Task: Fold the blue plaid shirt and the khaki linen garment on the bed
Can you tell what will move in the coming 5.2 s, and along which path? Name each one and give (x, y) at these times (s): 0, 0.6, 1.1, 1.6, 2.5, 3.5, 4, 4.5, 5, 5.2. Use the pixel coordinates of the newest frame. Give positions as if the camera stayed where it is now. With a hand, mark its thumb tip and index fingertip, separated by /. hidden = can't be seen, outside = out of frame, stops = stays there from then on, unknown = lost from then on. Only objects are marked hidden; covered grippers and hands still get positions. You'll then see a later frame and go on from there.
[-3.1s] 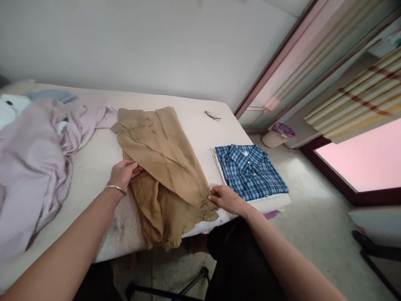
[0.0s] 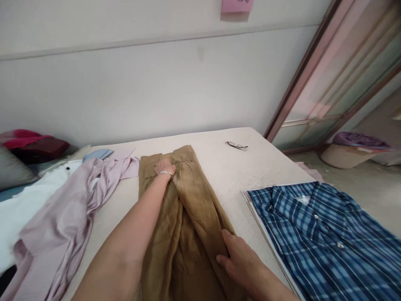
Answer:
khaki linen garment: (182, 222) (186, 220) (186, 217) (187, 216) (186, 214) (186, 217) (184, 225) (185, 229) (178, 235) (175, 238)
left hand: (178, 164)/(173, 162) (182, 157)/(177, 157) (183, 156)/(180, 154) unknown
right hand: (223, 256)/(219, 238) (220, 268)/(214, 264) (227, 260)/(220, 260) (229, 256)/(221, 256) (210, 271)/(215, 265) (207, 283)/(215, 270) (252, 212)/(247, 226) (235, 244)/(242, 242) (233, 243)/(239, 242) (208, 256)/(216, 258)

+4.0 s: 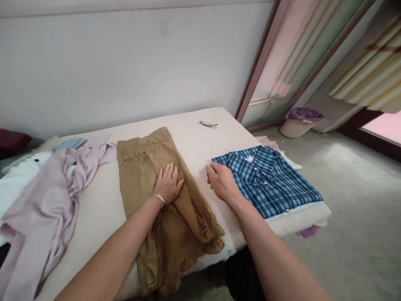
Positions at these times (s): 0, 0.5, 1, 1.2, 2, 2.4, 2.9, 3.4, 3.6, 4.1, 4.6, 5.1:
khaki linen garment: (163, 192) (160, 190) (154, 194) (152, 197) (146, 199) (141, 200) (143, 195) (150, 195) (151, 194) (143, 199) (153, 195) (147, 198)
left hand: (182, 178)/(177, 166) (186, 243)/(188, 218) (134, 203)/(137, 207) (145, 221)/(142, 229) (152, 273)/(160, 268) (145, 298)/(155, 281) (152, 279)/(158, 269) (147, 276)/(154, 266) (147, 273)/(153, 266) (143, 273)/(150, 264) (142, 282)/(154, 261) (144, 281)/(154, 264)
right hand: (207, 169)/(205, 180) (197, 193)/(205, 193) (197, 194)/(203, 194) (179, 205)/(186, 207) (144, 174)/(154, 168) (162, 176)/(169, 170) (192, 240)/(200, 232) (220, 228)/(218, 222) (226, 229)/(223, 224) (188, 220)/(190, 213) (215, 219)/(217, 223) (185, 200)/(191, 205)

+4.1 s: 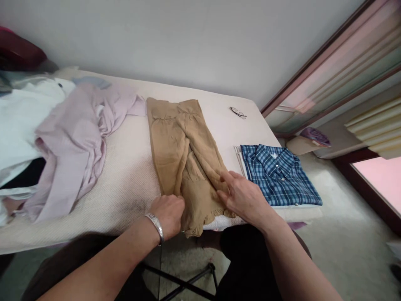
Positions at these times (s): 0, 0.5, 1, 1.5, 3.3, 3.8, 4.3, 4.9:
left hand: (175, 216)/(177, 212) (172, 224)/(180, 211) (174, 223)/(180, 214) (173, 229)/(181, 220) (189, 209)/(190, 213) (189, 212)/(189, 211) (188, 227)/(188, 214) (181, 222)/(177, 217)
right hand: (222, 187)/(225, 182) (235, 195)/(236, 198) (218, 171)/(220, 177) (165, 145)/(163, 139) (168, 124)/(172, 124) (167, 120)/(169, 120) (172, 115)/(175, 112) (146, 150)/(148, 135)

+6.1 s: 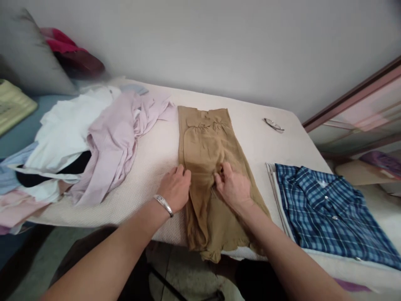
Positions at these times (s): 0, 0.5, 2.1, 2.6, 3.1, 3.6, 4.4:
khaki linen garment: (214, 170) (214, 166) (217, 171) (211, 154) stops
left hand: (188, 181)/(187, 180) (192, 177)/(194, 171) (214, 193)/(213, 180) (217, 145)/(214, 134) unknown
right hand: (217, 173)/(219, 169) (205, 193)/(205, 191) unknown

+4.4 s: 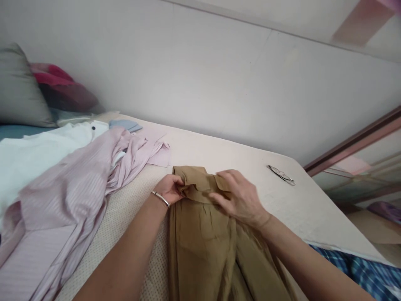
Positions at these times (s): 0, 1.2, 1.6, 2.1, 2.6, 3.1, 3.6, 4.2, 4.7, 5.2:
khaki linen garment: (219, 238) (220, 245) (221, 247) (223, 248) (221, 251) (223, 252) (223, 256) stops
right hand: (212, 193)/(217, 177) (237, 171)/(241, 169) (220, 182)/(220, 172) unknown

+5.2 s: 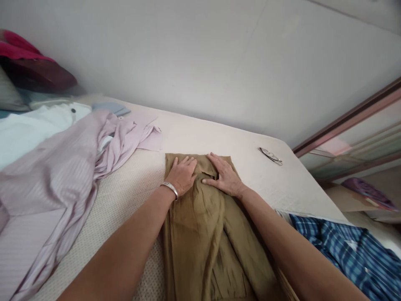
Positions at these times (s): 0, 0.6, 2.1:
khaki linen garment: (213, 227) (214, 227) (211, 242)
left hand: (193, 173)/(198, 161) (192, 173)/(196, 159) (199, 180)/(201, 167)
right hand: (206, 177)/(208, 155) (217, 168)/(207, 153) unknown

